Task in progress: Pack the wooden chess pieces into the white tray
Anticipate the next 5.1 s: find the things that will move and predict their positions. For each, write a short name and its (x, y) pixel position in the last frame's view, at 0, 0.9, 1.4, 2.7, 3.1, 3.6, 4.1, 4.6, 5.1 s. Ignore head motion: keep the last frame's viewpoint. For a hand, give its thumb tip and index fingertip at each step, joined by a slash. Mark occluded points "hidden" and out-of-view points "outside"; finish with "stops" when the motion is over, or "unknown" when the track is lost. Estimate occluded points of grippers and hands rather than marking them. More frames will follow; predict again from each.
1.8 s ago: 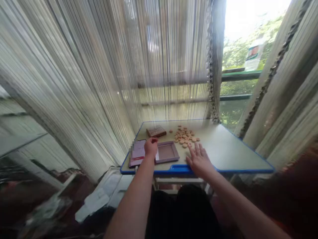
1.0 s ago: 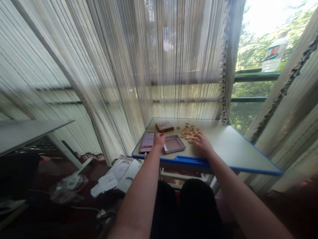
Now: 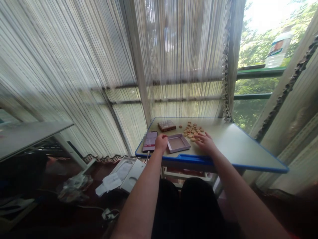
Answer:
white cardboard tray: (178, 143) (177, 144) (178, 144) (188, 147) stops
pile of round wooden chess pieces: (192, 132) (192, 132) (192, 132) (190, 126) (190, 127) (187, 127) stops
left hand: (165, 138)/(167, 137) (166, 139)/(168, 137) (167, 141)/(170, 137) (187, 125)/(185, 126) (187, 129)/(187, 129) (180, 129)/(180, 127) (184, 129)/(182, 130) stops
right hand: (195, 140)/(192, 138) (195, 141)/(193, 138) (192, 142)/(195, 134) (193, 133)/(191, 131) (192, 133)/(191, 132) (192, 129)/(191, 130) (193, 131)/(192, 133) (192, 131)/(191, 132) (193, 130)/(189, 130)

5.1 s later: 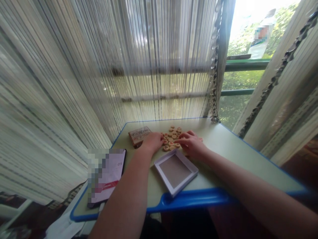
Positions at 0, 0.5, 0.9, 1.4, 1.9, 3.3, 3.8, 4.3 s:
white cardboard tray: (175, 171) (176, 172) (174, 184) stops
pile of round wooden chess pieces: (171, 139) (173, 137) (173, 137) (176, 140) stops
left hand: (165, 141)/(165, 141) (165, 159)/(166, 158) (173, 168)/(172, 164) (169, 139)/(170, 138) (167, 142)/(173, 140) (170, 137)/(168, 141) (166, 135)/(166, 134) (169, 137)/(171, 136)
right hand: (181, 143)/(174, 143) (180, 148)/(178, 149) (178, 148)/(178, 147) (178, 146)/(178, 147) (189, 159)/(185, 157) (184, 151)/(181, 151) (194, 135)/(193, 135) (185, 139)/(183, 134)

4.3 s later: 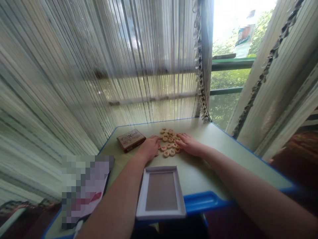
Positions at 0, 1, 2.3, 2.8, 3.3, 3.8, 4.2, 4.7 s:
white cardboard tray: (161, 191) (165, 186) stops
left hand: (159, 140)/(162, 139) (172, 166)/(170, 163) (171, 149)/(167, 150) (171, 148)/(169, 150) (172, 148)/(169, 150) (166, 148)/(170, 147) (163, 142)/(167, 140) (163, 144)/(163, 144)
right hand: (176, 141)/(174, 136) (176, 147)/(173, 143) (182, 141)/(183, 144) (180, 137)/(182, 137) (182, 139)/(181, 136) (177, 139)/(175, 139) (179, 139)/(177, 139) (178, 141)/(177, 137)

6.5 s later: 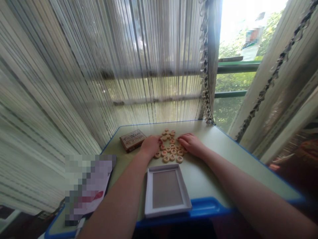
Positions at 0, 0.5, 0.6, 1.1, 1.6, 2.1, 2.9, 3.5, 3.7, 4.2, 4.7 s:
left hand: (160, 142)/(163, 140) (153, 146)/(159, 140) (153, 146)/(158, 140) (158, 143)/(160, 141) (162, 140)/(165, 139) (168, 142)/(168, 143) (166, 137)/(168, 140) (166, 140)/(166, 141) (165, 140)/(165, 138) (170, 144)/(173, 139) (165, 142)/(167, 142)

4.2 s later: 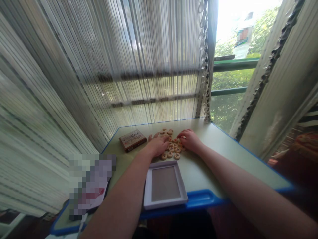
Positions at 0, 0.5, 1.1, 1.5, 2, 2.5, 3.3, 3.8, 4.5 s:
left hand: (168, 142)/(171, 137) (163, 140)/(165, 141) (160, 143)/(165, 143) (156, 140)/(160, 139) (153, 138)/(156, 138) (153, 140)/(156, 140) (157, 139)/(160, 137) (154, 139)/(158, 136) (161, 139)/(162, 136)
right hand: (181, 138)/(177, 139) (182, 139)/(177, 140) (172, 133)/(169, 133) (178, 135)/(180, 136) (176, 135)/(174, 134) (177, 136)/(173, 137) (163, 140)/(163, 136) (163, 141)/(162, 138) (164, 132)/(161, 130)

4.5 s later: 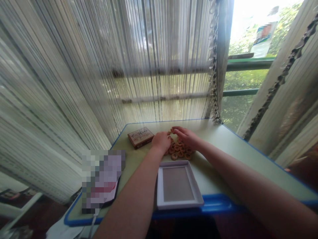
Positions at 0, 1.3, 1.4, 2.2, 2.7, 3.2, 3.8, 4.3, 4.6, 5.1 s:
left hand: (170, 137)/(171, 135) (168, 137)/(164, 139) (167, 137)/(166, 137) (164, 140)/(166, 136) (163, 138)/(165, 137) (160, 138)/(163, 136) (161, 137)/(168, 135) (161, 138)/(166, 137) (161, 137)/(165, 137) (163, 138)/(163, 139)
right hand: (175, 130)/(171, 129) (181, 127)/(178, 131) (180, 128)/(178, 133) (172, 132)/(170, 131) (169, 134)/(169, 134) (170, 133)/(169, 133) (174, 131)/(172, 130) (172, 133)/(172, 133) (172, 134)/(170, 134) (170, 131)/(167, 132)

